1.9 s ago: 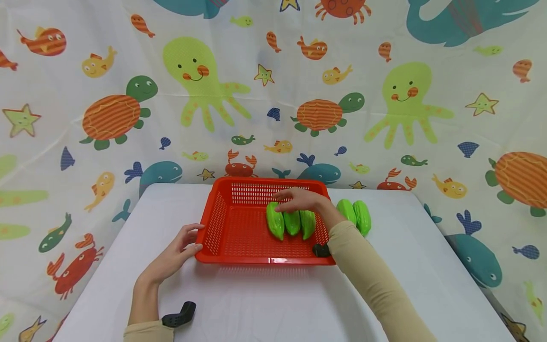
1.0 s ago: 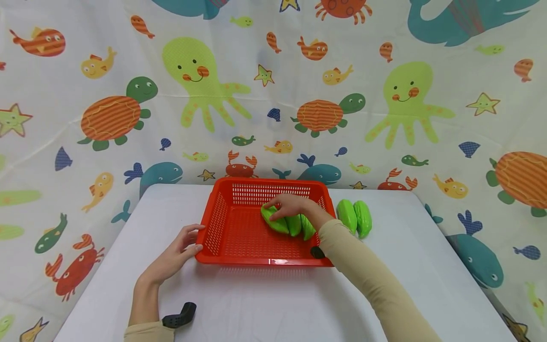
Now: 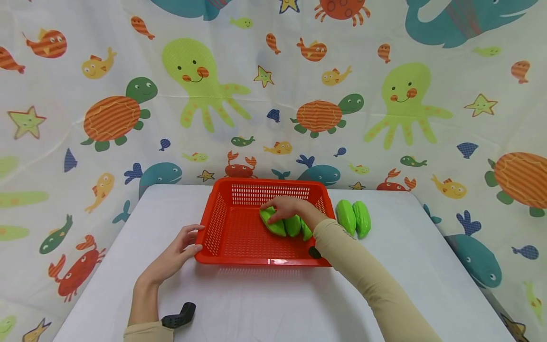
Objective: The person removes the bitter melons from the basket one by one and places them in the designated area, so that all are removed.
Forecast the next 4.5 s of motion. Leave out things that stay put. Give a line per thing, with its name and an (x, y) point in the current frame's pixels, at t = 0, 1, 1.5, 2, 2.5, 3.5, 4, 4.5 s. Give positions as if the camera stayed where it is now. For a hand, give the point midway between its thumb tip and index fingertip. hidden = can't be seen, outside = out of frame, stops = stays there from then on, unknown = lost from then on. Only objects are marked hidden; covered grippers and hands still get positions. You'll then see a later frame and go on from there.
green bitter melon: (273, 221) (272, 209) (286, 191) (322, 187) (360, 189) (381, 217) (379, 221) hidden
right hand: (259, 217) (260, 203) (278, 182) (318, 177) (358, 180) (375, 208) (372, 211) unknown

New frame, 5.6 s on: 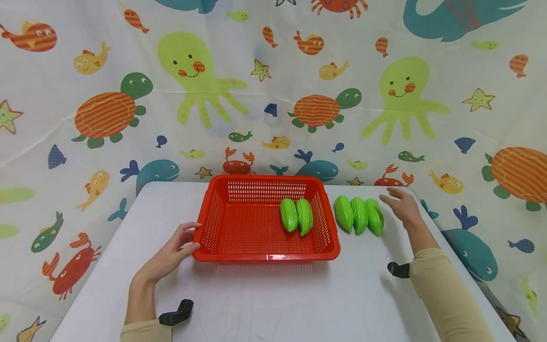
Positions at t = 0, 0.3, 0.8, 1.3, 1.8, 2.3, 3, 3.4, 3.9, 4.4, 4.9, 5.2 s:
right hand: (381, 192) (376, 187) (359, 172) (338, 164) (316, 162) (300, 161) (287, 176) (284, 185) (283, 196) (280, 200) (276, 206) (275, 210)

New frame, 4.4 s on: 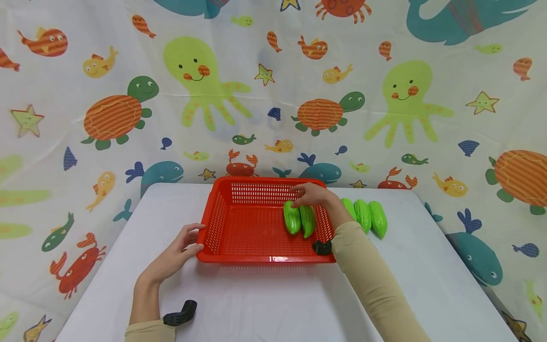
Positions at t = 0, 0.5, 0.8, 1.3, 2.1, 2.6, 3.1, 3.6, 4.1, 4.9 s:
green bitter melon: (292, 218) (291, 218) (292, 218) (292, 219) (291, 219) (290, 215) (290, 213) (289, 210) (290, 200) (305, 191)
right hand: (285, 200) (281, 206) (280, 210) (280, 215) (277, 218) (277, 215) (277, 212) (277, 208) (279, 198) (296, 187)

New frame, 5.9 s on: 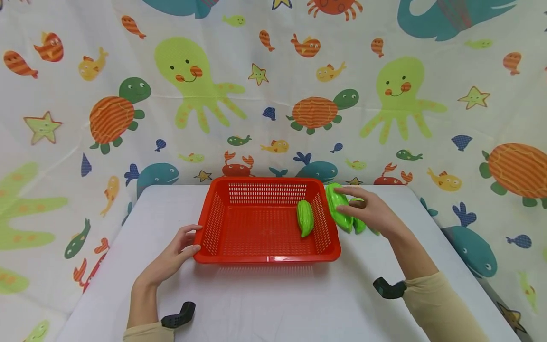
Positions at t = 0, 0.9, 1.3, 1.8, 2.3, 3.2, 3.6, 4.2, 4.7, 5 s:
green bitter melon: (338, 206) (372, 236) (369, 244) (366, 248) stops
right hand: (331, 201) (363, 229) (358, 240) (354, 243) (353, 244) (354, 240) (358, 236) (364, 223) (362, 214) (358, 206)

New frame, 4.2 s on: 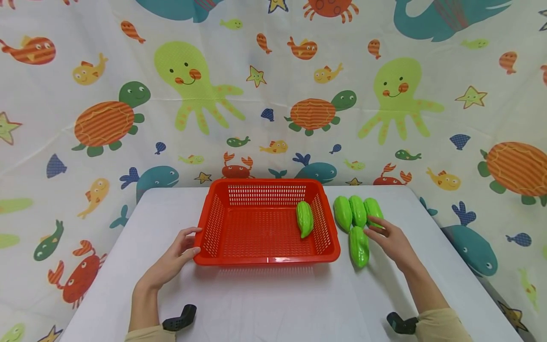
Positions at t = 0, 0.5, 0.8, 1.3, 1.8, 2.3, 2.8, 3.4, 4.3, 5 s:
right hand: (362, 224) (361, 214) (357, 206) (351, 185) (330, 165) (309, 159) (295, 164) (289, 168) (285, 193) (288, 204)

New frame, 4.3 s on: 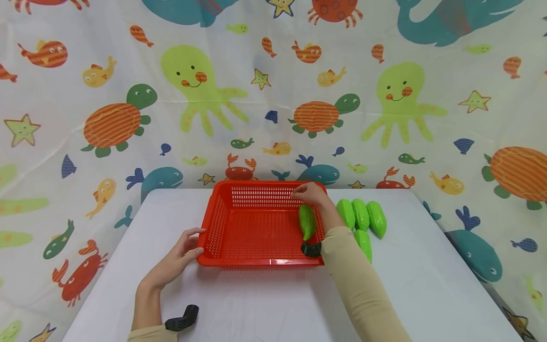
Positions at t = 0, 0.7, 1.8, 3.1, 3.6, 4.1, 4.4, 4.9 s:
green bitter melon: (307, 221) (307, 222) (297, 221) (298, 224) (297, 223) (293, 220) (293, 214) (297, 208)
right hand: (288, 194) (291, 206) (288, 211) (285, 217) (283, 219) (281, 216) (281, 211) (284, 201)

